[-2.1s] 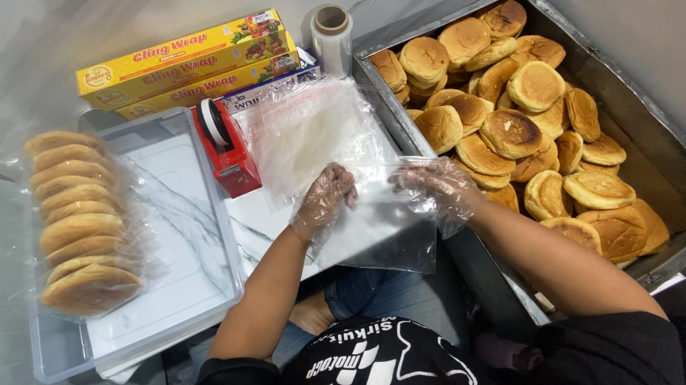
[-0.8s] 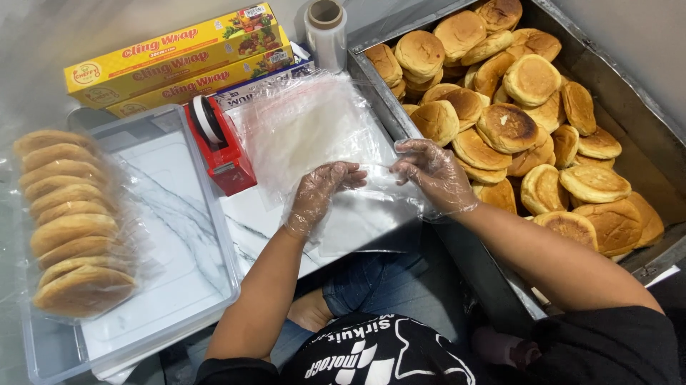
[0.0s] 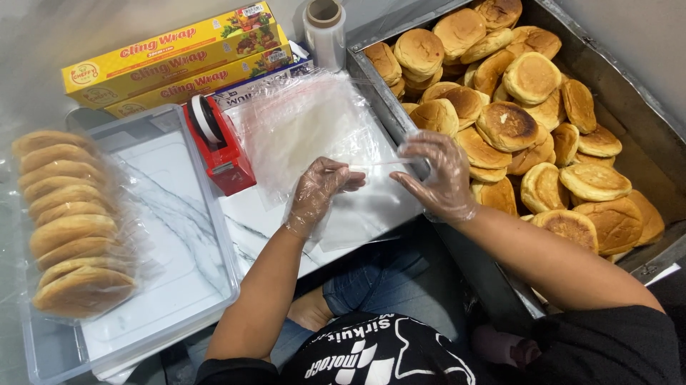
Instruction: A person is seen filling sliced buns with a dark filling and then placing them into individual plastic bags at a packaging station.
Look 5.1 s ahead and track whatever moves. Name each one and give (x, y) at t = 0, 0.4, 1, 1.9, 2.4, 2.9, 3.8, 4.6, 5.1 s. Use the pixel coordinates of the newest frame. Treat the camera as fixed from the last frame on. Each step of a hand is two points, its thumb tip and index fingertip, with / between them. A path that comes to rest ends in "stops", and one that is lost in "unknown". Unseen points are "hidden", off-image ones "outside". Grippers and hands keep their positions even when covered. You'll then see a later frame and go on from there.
clear plastic bag: (367, 203) (365, 210) (372, 204) (368, 205) (378, 191) (382, 193) (382, 191) stops
squarish golden bun: (580, 106) (580, 106) (580, 106) (580, 106) (580, 106) (580, 106) (632, 58) (530, 114) (531, 116)
left hand: (349, 169)/(347, 167) (365, 185)/(365, 186) (361, 179)/(355, 179) (367, 203)/(377, 178) (346, 180)/(349, 159) stops
right hand: (389, 174)/(400, 152) (376, 190)/(375, 181) (376, 208)/(365, 190) (375, 220)/(358, 210) (540, 107)/(539, 98) (576, 114)/(602, 103) (634, 89)/(646, 57) (555, 100)/(556, 87) (541, 124)/(528, 95)

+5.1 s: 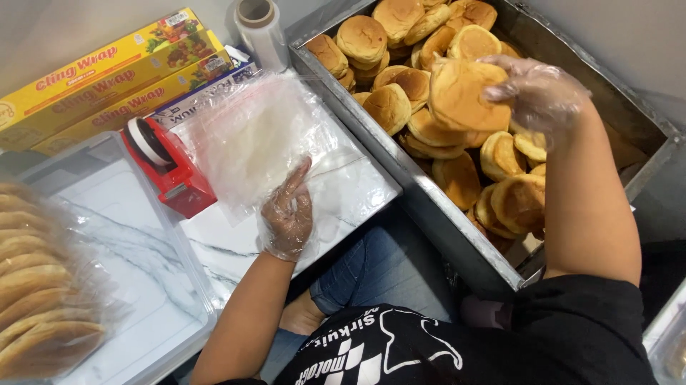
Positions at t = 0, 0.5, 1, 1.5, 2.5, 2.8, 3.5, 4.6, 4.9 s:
clear plastic bag: (341, 187) (338, 184) (340, 189) (339, 175) (353, 183) (359, 188) (345, 173) (358, 195) (354, 187)
squarish golden bun: (469, 96) (382, 199) (344, 181) (336, 164) (351, 184) (358, 189) (329, 172) (338, 190) (335, 188)
left hand: (306, 188)/(304, 164) (311, 193)/(317, 164) (335, 208)/(344, 176) (316, 185)/(300, 157) (324, 183)/(308, 159) (327, 185)/(319, 162) (341, 189)/(334, 173) (353, 203)/(344, 179) (348, 195)/(341, 175)
right hand: (484, 101)/(469, 73) (396, 183)/(373, 166) (357, 186)/(352, 150) (358, 176)/(363, 133) (376, 179)/(388, 176) (372, 194)/(372, 173) (357, 177)/(364, 161) (372, 157)/(369, 135) (384, 138)/(388, 131)

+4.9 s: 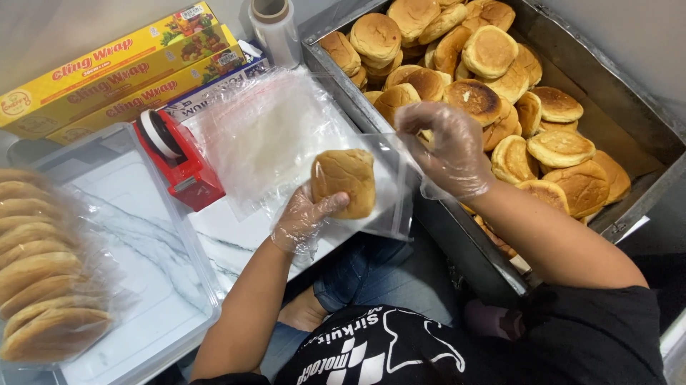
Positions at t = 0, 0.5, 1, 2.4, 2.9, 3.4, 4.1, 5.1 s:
clear plastic bag: (362, 184) (368, 180) (371, 175) (310, 160) (338, 166) (336, 170) (339, 167) (348, 165)
squarish golden bun: (343, 184) (351, 190) (354, 179) (301, 165) (337, 179) (335, 183) (340, 185) (353, 188)
left hand: (356, 192)/(349, 171) (331, 158)/(337, 167) (352, 183)/(362, 174) (283, 153)/(290, 143) (299, 164)/(289, 142) (295, 159)/(302, 157) (297, 155)/(304, 155) (314, 177)/(326, 165)
right hand: (394, 136)/(399, 129) (387, 181)/(377, 161) (380, 175)/(388, 167) (361, 185)/(355, 136) (367, 153)/(354, 148) (361, 153)/(351, 146) (360, 154)/(356, 152) (383, 143)/(375, 149)

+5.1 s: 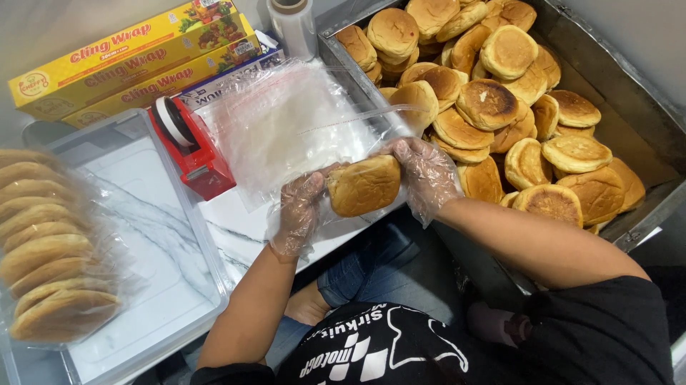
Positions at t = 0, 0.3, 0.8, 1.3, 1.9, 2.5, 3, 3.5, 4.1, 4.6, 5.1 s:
clear plastic bag: (359, 163) (359, 164) (358, 161) (344, 168) (340, 181) (331, 197) (332, 198) (333, 199) (340, 195) (342, 182) (344, 188)
squarish golden bun: (363, 186) (363, 188) (361, 181) (344, 180) (339, 189) (330, 201) (331, 202) (333, 204) (344, 195) (342, 178) (343, 183)
left hand: (325, 173)/(337, 162) (321, 176)/(333, 164) (321, 160)/(332, 154) (306, 150)/(317, 154) (296, 155)/(304, 174) (288, 170)/(292, 194) (296, 174)/(289, 193) (302, 181)/(288, 200) (321, 178)/(308, 177) (356, 180)/(345, 146) (342, 169)/(346, 161)
right hand: (395, 142)/(387, 147) (396, 145)/(389, 150) (394, 142)/(388, 149) (373, 152)/(371, 156) (364, 156)/(375, 173) (359, 186)/(371, 202) (366, 195)/(374, 195) (351, 231)/(348, 199) (362, 222)/(342, 190) (354, 189)/(346, 164) (352, 184)/(351, 177)

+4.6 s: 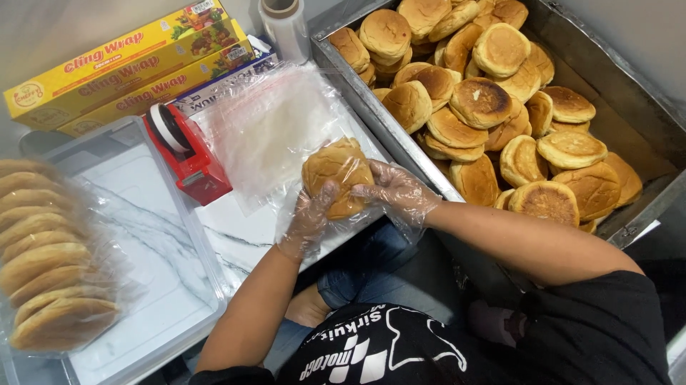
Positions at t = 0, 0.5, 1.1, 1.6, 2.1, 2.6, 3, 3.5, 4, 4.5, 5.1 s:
clear plastic bag: (338, 184) (340, 189) (332, 183) (321, 175) (320, 173) (320, 175) (339, 220) (342, 224) (341, 225) (343, 215) (307, 173)
squarish golden bun: (338, 180) (339, 185) (330, 178) (320, 171) (318, 171) (318, 172) (339, 214) (342, 219) (342, 221) (345, 211) (307, 169)
round golden bun with a red spot: (385, 31) (385, 31) (385, 31) (385, 31) (377, 27) (426, 77) (424, 154) (409, 181) (409, 184) (402, 178) (418, 21)
left hand: (351, 181)/(340, 148) (337, 171)/(341, 163) (321, 166)/(327, 163) (307, 162)/(307, 160) (304, 162)/(304, 160) (306, 162)/(311, 158) (325, 201)/(345, 200) (327, 209)/(350, 213) (326, 211)/(357, 206) (333, 194)/(350, 187) (284, 160)/(302, 148)
right hand: (349, 191)/(341, 165) (348, 186)/(347, 178) (433, 57)/(422, 54) (411, 42)/(409, 43) (381, 43)/(404, 37) (468, 69)/(460, 55) (452, 180)/(454, 152) (442, 207)/(438, 181) (443, 210)/(439, 183) (426, 190)/(431, 157) (432, 33)/(450, 4)

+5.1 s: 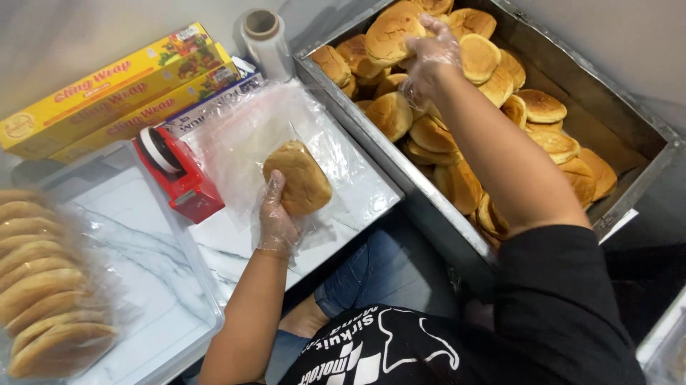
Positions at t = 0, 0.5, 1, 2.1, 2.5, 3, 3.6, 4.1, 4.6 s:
clear plastic bag: (299, 183) (302, 181) (322, 188) (344, 203) (348, 211) (354, 220) (353, 223) (350, 213) (330, 189)
squarish golden bun: (298, 179) (301, 177) (321, 185) (344, 199) (348, 209) (355, 223) (353, 223) (349, 212) (330, 185)
round golden bun with a red spot: (394, 34) (366, 43) (371, 50) stops
left hand: (275, 171)/(292, 159) (281, 171)/(294, 163) (313, 172)/(315, 168) (354, 189)/(347, 179) (354, 196)/(352, 187) (363, 214)/(360, 201) (361, 212)/(359, 200) (357, 201)/(356, 193) (324, 170)/(325, 166)
right hand: (408, 45)/(423, 18) (387, 51)/(394, 28) (367, 109)/(354, 107) (352, 170)/(353, 171) (369, 153)/(359, 154) (363, 175)/(364, 151) (357, 192)/(357, 169) (368, 167)/(370, 156) (349, 217)/(352, 175)

